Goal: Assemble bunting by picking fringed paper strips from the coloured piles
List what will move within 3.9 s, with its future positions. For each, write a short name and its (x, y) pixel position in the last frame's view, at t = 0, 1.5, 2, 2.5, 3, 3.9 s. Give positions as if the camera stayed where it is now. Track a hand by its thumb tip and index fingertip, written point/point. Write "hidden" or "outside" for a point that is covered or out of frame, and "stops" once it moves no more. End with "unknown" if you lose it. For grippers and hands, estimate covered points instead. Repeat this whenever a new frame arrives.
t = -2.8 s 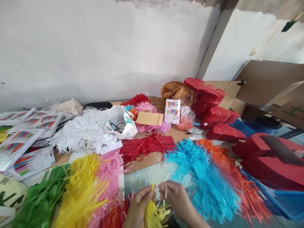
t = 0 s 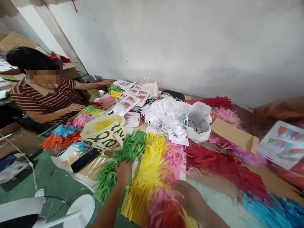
yellow paper tassel: (189, 220) hidden (187, 220) (186, 211) stops
light green fringed paper strip: hidden (132, 146) (208, 165) (246, 200) (260, 213) (261, 222)
left hand: (131, 163)/(131, 163) (129, 138)/(130, 137) (213, 175)/(215, 176) (244, 195)/(242, 194) (251, 226)/outside (249, 226)/(242, 218)

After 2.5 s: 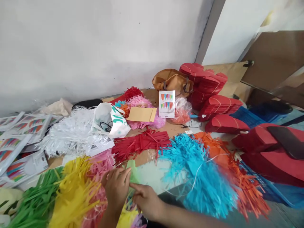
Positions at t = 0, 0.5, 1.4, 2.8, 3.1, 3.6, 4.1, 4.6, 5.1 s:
light green fringed paper strip: (133, 172) (153, 168) (161, 170) (151, 174) (150, 174) (152, 171) (150, 173) stops
left hand: (128, 171)/(131, 170) (146, 184)/(152, 182) (158, 179)/(157, 176) (144, 177)/(145, 179) (144, 177)/(144, 176) (150, 182)/(151, 179) (145, 181)/(149, 181) (144, 182)/(147, 181) (144, 178)/(145, 180)

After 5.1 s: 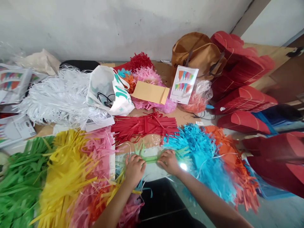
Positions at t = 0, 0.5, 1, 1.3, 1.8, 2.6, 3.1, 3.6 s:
left hand: (145, 162)/(146, 164) (146, 157)/(144, 160) (148, 163)/(150, 159) (148, 163)/(150, 159) (144, 163)/(148, 163) (145, 161)/(149, 162) (148, 160)/(150, 162) (147, 161)/(147, 162)
right hand: (157, 161)/(158, 162) (157, 156)/(160, 158) (155, 160)/(155, 161) (155, 158)/(155, 159) (158, 158)/(159, 159) (158, 159)/(156, 159) (154, 159)/(153, 159) (161, 158)/(161, 158)

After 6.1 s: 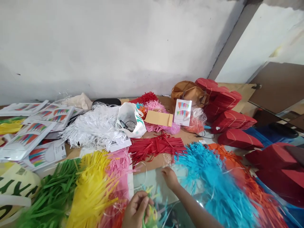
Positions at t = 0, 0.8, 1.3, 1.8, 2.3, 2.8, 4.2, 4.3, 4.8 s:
light green fringed paper strip: (151, 214) (173, 215) (172, 213) (163, 208) (164, 199) (162, 198) (161, 198) (161, 199) (161, 197)
white string: (164, 172) (187, 201) (179, 194) (173, 187) (174, 187) (176, 194) (173, 193) (173, 193) (172, 186)
left hand: (147, 196)/(147, 198) (177, 201)/(177, 203) (171, 205)/(172, 206) (168, 201)/(168, 204) (164, 186)/(166, 187) (165, 187)/(168, 190) (165, 190)/(167, 193) (166, 190)/(167, 192) (166, 191)/(166, 188)
right hand: (162, 172)/(159, 175) (182, 197)/(181, 197) (175, 195)/(174, 195) (169, 190)/(169, 190) (171, 182)/(172, 181) (170, 186)/(170, 188) (173, 193)/(171, 191) (173, 194)/(171, 192) (169, 189)/(168, 190)

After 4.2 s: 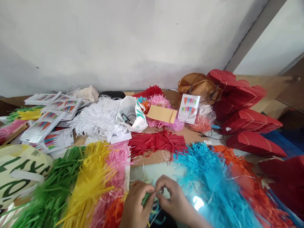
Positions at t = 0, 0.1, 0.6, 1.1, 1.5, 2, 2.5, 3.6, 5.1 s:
light green fringed paper strip: (146, 199) (146, 201) (146, 198) (150, 199) (161, 218) (179, 220) (201, 212) (199, 210) (177, 218)
white string: (157, 198) (157, 198) (156, 191) (162, 183) (165, 199) (183, 205) (203, 201) (201, 200) (192, 193)
left hand: (152, 191)/(153, 195) (152, 192)/(153, 194) (153, 193)/(154, 189) (154, 191)/(153, 191) (159, 195)/(157, 193) (179, 208)/(179, 208) unknown
right hand: (161, 195)/(158, 194) (161, 196)/(158, 194) (155, 191)/(155, 192) (161, 179)/(162, 175) (163, 198)/(161, 198) (182, 201)/(179, 203) (202, 199)/(198, 200) (202, 199)/(197, 199) (193, 208)/(182, 194)

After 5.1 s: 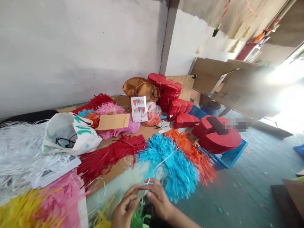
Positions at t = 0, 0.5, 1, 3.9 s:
light green fringed paper strip: (138, 217) (138, 216) outside hidden
white string: (148, 184) (169, 166) (127, 206) hidden
left hand: (139, 201)/(140, 201) (137, 207)/(135, 214) (114, 214)/(114, 212) (127, 200)/(129, 197)
right hand: (148, 197)/(141, 191) (180, 143)/(182, 144) (124, 207)/(123, 213) (156, 131)/(156, 133)

